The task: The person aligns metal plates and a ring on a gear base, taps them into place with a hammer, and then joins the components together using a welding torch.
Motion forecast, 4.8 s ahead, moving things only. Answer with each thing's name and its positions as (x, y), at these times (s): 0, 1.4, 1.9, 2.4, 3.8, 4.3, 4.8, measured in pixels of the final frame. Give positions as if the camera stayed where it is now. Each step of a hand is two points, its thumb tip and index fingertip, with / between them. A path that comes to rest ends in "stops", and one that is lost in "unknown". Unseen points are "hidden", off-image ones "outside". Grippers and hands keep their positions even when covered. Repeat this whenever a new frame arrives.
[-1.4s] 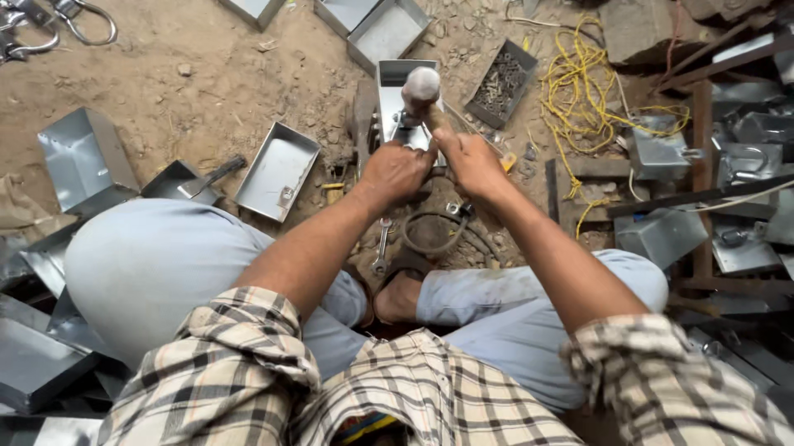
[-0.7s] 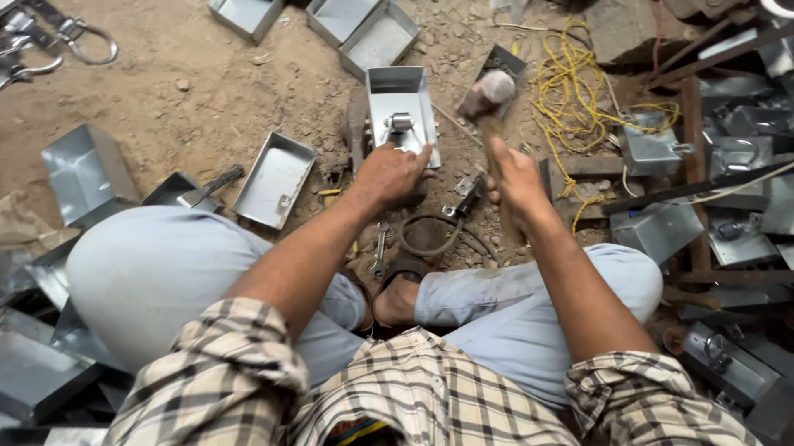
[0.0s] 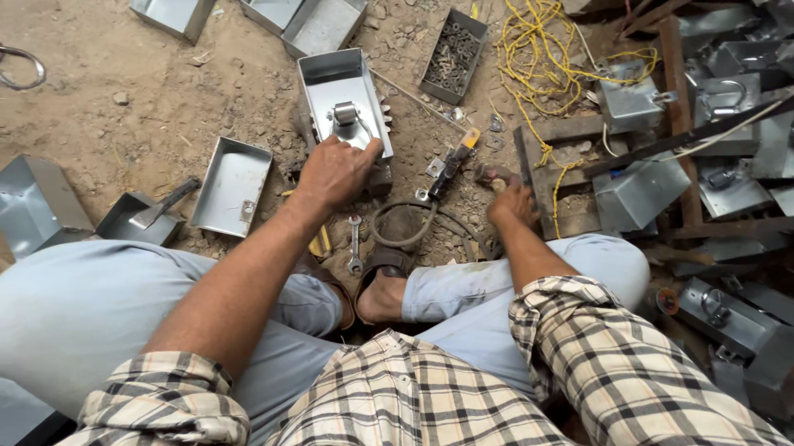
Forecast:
wooden-handled hammer: (499, 185) (461, 212) stops
sheet-metal box with ring and tab: (344, 109) (312, 84) (292, 88) (298, 91) stops
yellow and black welding electrode holder with rod: (454, 162) (540, 143) (542, 221) (510, 267) (522, 253) (525, 260) (510, 261)
left hand: (360, 154)/(366, 150) (274, 38)/(300, 61) (235, 44)/(258, 63) (241, 47)/(277, 74) (243, 51)/(267, 83) (264, 65)/(250, 57) (271, 68)/(253, 66)
right hand: (492, 195)/(510, 189) (502, 169)/(515, 168) (502, 234)/(534, 201) (465, 282)/(500, 244) (474, 274)/(506, 237) (476, 277)/(508, 241) (469, 282)/(502, 241)

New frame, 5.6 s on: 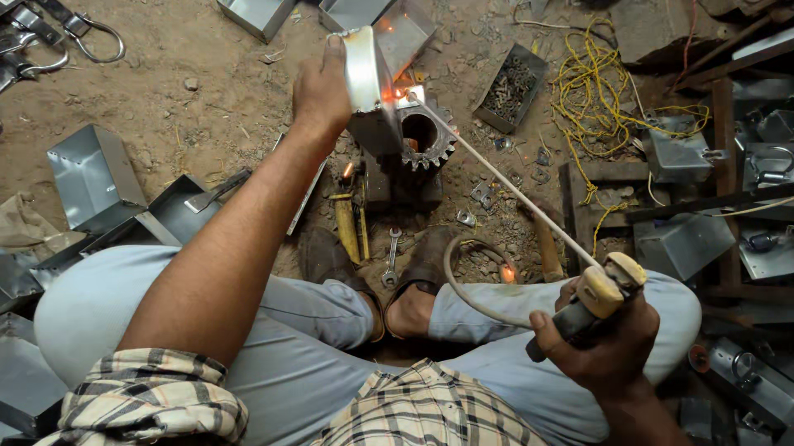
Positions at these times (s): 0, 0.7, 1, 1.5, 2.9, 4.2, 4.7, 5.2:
sheet-metal box with ring and tab: (370, 92) (369, 92) (372, 92) (375, 93) (364, 138) stops
yellow and black welding electrode holder with rod: (591, 304) (588, 305) (593, 306) (606, 314) (539, 309) (528, 311) (541, 313) (538, 310)
left hand: (335, 36)/(344, 77) (377, 98)/(346, 43) (339, 38)/(335, 74) (340, 37)/(335, 64) (319, 140)/(344, 144) (322, 148)/(336, 150) (323, 147)/(339, 148) (323, 147)/(348, 153)
right hand: (538, 314)/(578, 285) (535, 317)/(577, 286) (542, 319)/(572, 300) (549, 317)/(581, 294) (500, 320)/(525, 298) (488, 320)/(514, 298) (504, 321)/(529, 300) (501, 320)/(523, 297)

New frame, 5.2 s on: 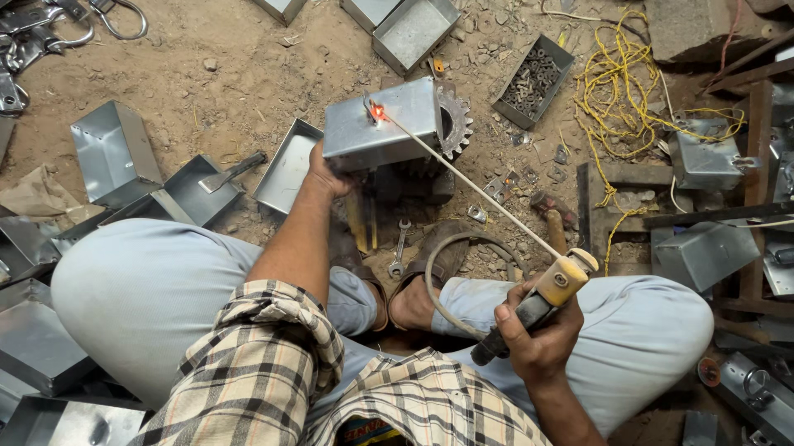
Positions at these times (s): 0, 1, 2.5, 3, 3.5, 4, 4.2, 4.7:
sheet-metal box with ring and tab: (382, 125) (382, 124) (411, 107) (411, 108) (414, 107) (412, 111) (409, 111) (415, 107)
yellow and black welding electrode holder with rod: (541, 301) (549, 303) (567, 307) (583, 315) (575, 313) (568, 308) (565, 307) (590, 316)
left hand: (338, 130)/(363, 136) (338, 128)/(360, 130) (348, 114)/(367, 111) (350, 112)/(370, 105) stops
right hand: (503, 309)/(528, 288) (513, 307)/(536, 288) (521, 307)/(555, 289) (530, 308)/(565, 291) (530, 312)/(562, 296) (522, 311)/(555, 293) (520, 312)/(548, 298) (543, 309)/(577, 297)

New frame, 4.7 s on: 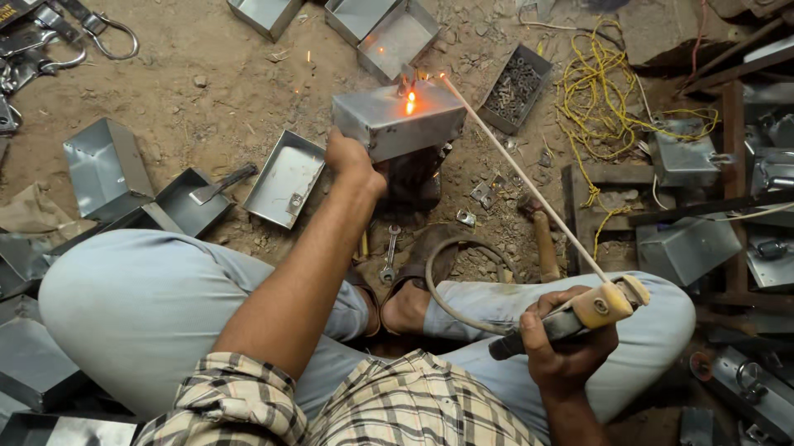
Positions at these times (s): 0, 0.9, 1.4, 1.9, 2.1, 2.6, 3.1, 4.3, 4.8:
yellow and black welding electrode holder with rod: (573, 317) (603, 338) (610, 336) (592, 337) (585, 336) (583, 335) (599, 334) (632, 331) (623, 333)
left hand: (334, 125)/(358, 119) (360, 102)/(363, 127) (367, 109)/(369, 129) (355, 106)/(357, 131) (356, 107)/(357, 132) (358, 113)/(366, 123) (357, 109)/(359, 129) (359, 110)/(361, 129) (351, 105)/(356, 131)
right hand: (528, 312)/(560, 298) (550, 341)/(585, 321) (550, 338)/(588, 319) (539, 343)/(575, 323) (536, 342)/(571, 321) (532, 342)/(564, 325) (548, 339)/(586, 317) (575, 330)/(617, 312) (569, 330)/(602, 319)

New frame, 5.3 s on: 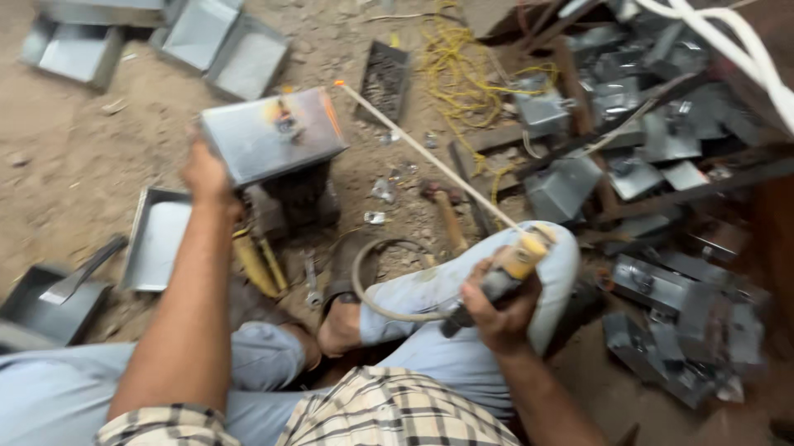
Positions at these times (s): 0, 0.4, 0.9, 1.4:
yellow and black welding electrode holder with rod: (500, 278) (487, 269) (497, 264) (469, 260)
left hand: (191, 127)/(222, 129) (217, 134)/(236, 146) (223, 140)/(220, 140) (440, 319)/(437, 291)
right hand: (468, 286)/(492, 262) (454, 282)/(474, 263) (457, 283)/(480, 257) (437, 281)/(459, 261)

